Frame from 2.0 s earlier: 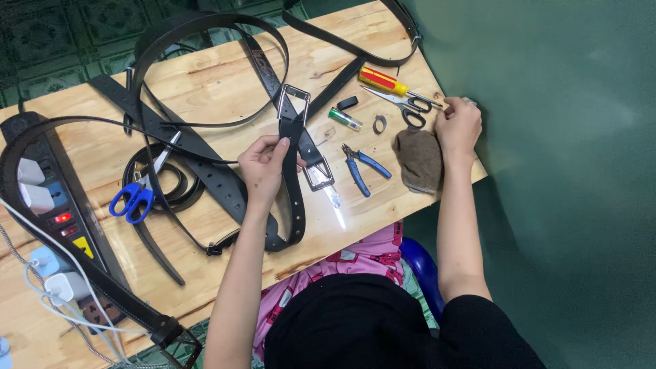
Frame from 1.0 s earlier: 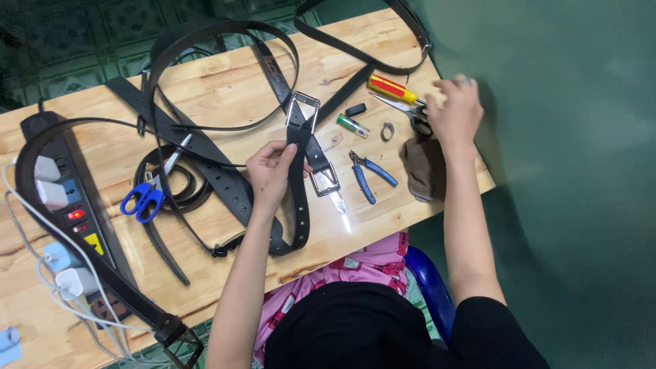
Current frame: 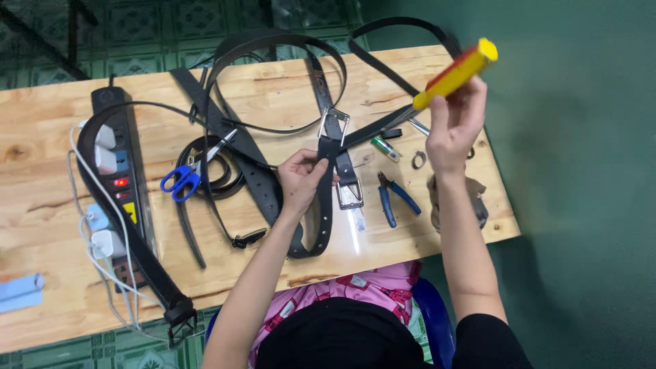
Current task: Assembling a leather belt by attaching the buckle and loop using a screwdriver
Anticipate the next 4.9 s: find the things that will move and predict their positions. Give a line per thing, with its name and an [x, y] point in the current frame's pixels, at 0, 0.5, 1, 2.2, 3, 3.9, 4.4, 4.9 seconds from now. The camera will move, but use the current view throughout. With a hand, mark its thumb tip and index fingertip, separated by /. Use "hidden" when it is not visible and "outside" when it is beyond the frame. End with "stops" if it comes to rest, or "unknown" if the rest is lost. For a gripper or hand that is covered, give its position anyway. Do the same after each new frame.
yellow and red screwdriver: [436, 88] [393, 149] [383, 154] [340, 101] [403, 113] [390, 123] stops
black leather belt with silver buckle: [325, 193] [322, 186] [324, 187] [344, 187] [341, 188] stops
left hand: [328, 160]/[323, 162] [319, 156]/[319, 153] [319, 157]/[321, 154] [354, 156]/[354, 153] [350, 157]/[352, 155] [347, 156]/[350, 155] stops
right hand: [439, 95]/[453, 76] [396, 157]/[413, 134] [380, 163]/[397, 143] [347, 137]/[347, 127] [371, 131]/[374, 132] [359, 138]/[365, 138] [351, 141]/[357, 137] [353, 139]/[350, 132]

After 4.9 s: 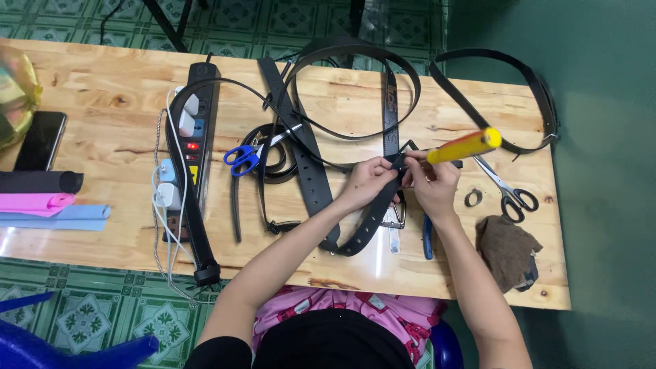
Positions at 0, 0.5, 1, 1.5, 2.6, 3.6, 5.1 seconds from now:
yellow and red screwdriver: [449, 152] [431, 138] [422, 151] [436, 141] [431, 141] [420, 142] [434, 147]
right hand: [410, 158]/[409, 151] [406, 157]/[405, 150] [404, 162]/[409, 165] [404, 159]/[404, 150] [406, 158]/[408, 152] [404, 158]/[405, 159] [407, 158]/[408, 150]

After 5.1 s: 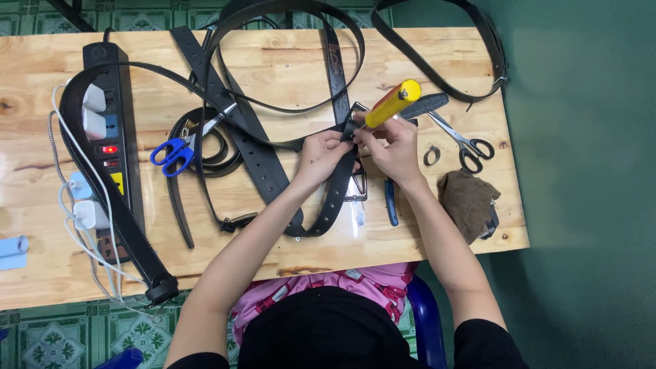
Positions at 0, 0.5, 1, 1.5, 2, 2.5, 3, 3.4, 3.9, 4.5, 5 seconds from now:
yellow and red screwdriver: [384, 110] [386, 113] [384, 108] [385, 115] [404, 73] [391, 91] [391, 91] [390, 89] [392, 89] stops
black leather belt with silver buckle: [339, 182] [340, 181] [339, 182] [339, 181] [337, 179] [338, 181] [347, 186] [351, 186] [346, 186] [338, 168] [339, 174]
left hand: [360, 148]/[359, 142] [360, 148]/[359, 141] [361, 146]/[360, 140] [361, 147]/[360, 142] [350, 140]/[350, 136] [355, 141]/[353, 137] [355, 151]/[352, 136] [356, 176]/[350, 152] [355, 167]/[357, 149] [342, 153]/[358, 125] [351, 141]/[363, 130]
right hand: [357, 126]/[357, 117] [355, 125]/[354, 117] [355, 125]/[357, 118] [359, 123]/[366, 119] [415, 100]/[414, 97] [410, 115]/[410, 108] [407, 113]/[413, 103] [400, 109]/[405, 104] [397, 111]/[400, 107] [367, 125]/[366, 113] [368, 123]/[364, 115]

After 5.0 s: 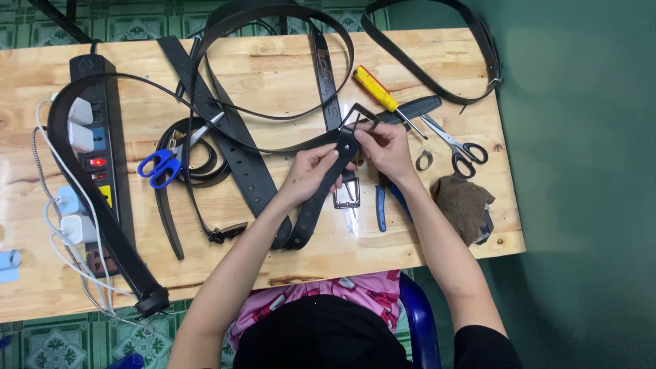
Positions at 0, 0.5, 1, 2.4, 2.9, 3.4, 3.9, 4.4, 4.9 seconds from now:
black leather belt with silver buckle: [326, 184] [319, 181] [317, 183] [331, 192] [330, 189] [331, 194] [336, 194] [334, 171] [335, 156]
left hand: [337, 152]/[350, 140] [328, 147]/[336, 129] [331, 149]/[339, 130] [345, 179]/[337, 153] [336, 165]/[337, 147] [346, 175]/[354, 166] [347, 168]/[357, 156] [300, 213]/[311, 206] [289, 200]/[313, 184]
right hand: [354, 133]/[350, 125] [363, 123]/[355, 129] [367, 119]/[358, 118] [364, 137]/[358, 113] [365, 135]/[361, 115] [364, 137]/[366, 121] [355, 142]/[362, 98] [405, 103]/[436, 92] [406, 108]/[430, 83]

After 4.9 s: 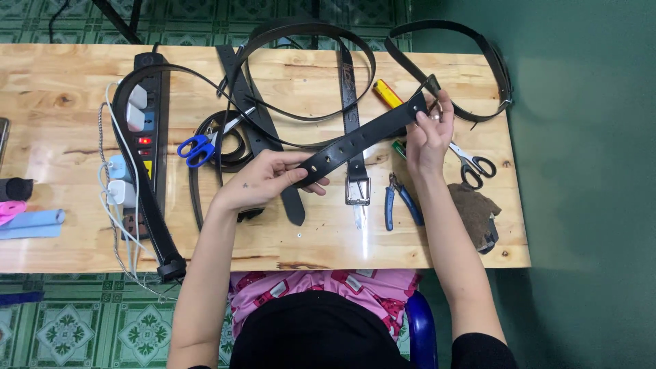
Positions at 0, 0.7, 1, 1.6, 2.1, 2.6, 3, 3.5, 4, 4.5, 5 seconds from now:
yellow and red screwdriver: [395, 101] [395, 101] [395, 101] [395, 101] [395, 101] [401, 105] [404, 105] [425, 129] [406, 138] [398, 135] [398, 121]
black leather belt with silver buckle: [352, 145] [369, 142] [367, 151] [336, 181] [336, 172] [335, 176] [330, 173] [330, 175] [332, 177] [336, 179] [338, 184]
left hand: [308, 172]/[330, 162] [318, 176]/[329, 175] [318, 195]/[328, 191] [359, 151]/[357, 135] [358, 142]/[360, 138] [353, 147]/[353, 139] [348, 139]/[347, 134] [345, 140]/[342, 134] [348, 145]/[347, 137] [353, 147]/[353, 139] [357, 151]/[356, 146]
right hand: [419, 111]/[442, 91] [439, 109]/[440, 97] [431, 113]/[438, 99] [358, 149]/[367, 129] [379, 123]/[383, 121] [407, 120]/[412, 109] [414, 119]/[416, 112] [394, 127]/[403, 119] [369, 135]/[380, 127] [363, 133]/[369, 134] [365, 133]/[362, 129]

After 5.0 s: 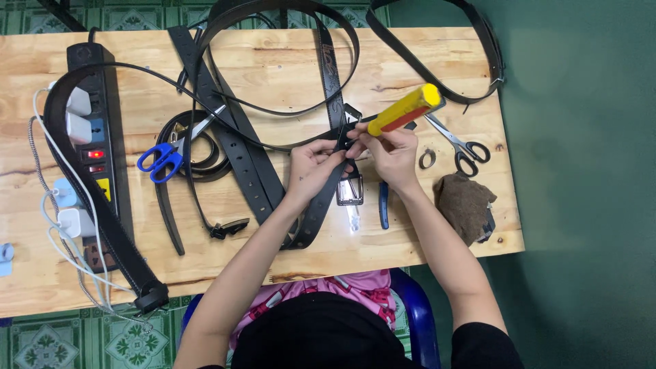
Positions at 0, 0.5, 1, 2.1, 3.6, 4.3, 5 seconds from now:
yellow and red screwdriver: [393, 118] [398, 146] [371, 155] [365, 128] [372, 111] [399, 112] [409, 85]
left hand: [347, 151]/[345, 144] [340, 146]/[338, 143] [336, 150]/[336, 147] [351, 159]/[353, 156] [349, 157]/[348, 154] [352, 157]/[351, 154] [347, 153]/[345, 151]
right hand: [357, 134]/[354, 130] [350, 143]/[360, 138] [343, 152]/[336, 147] [349, 146]/[351, 139] [354, 141]/[352, 117] [366, 131]/[361, 122] [389, 113]/[386, 109]

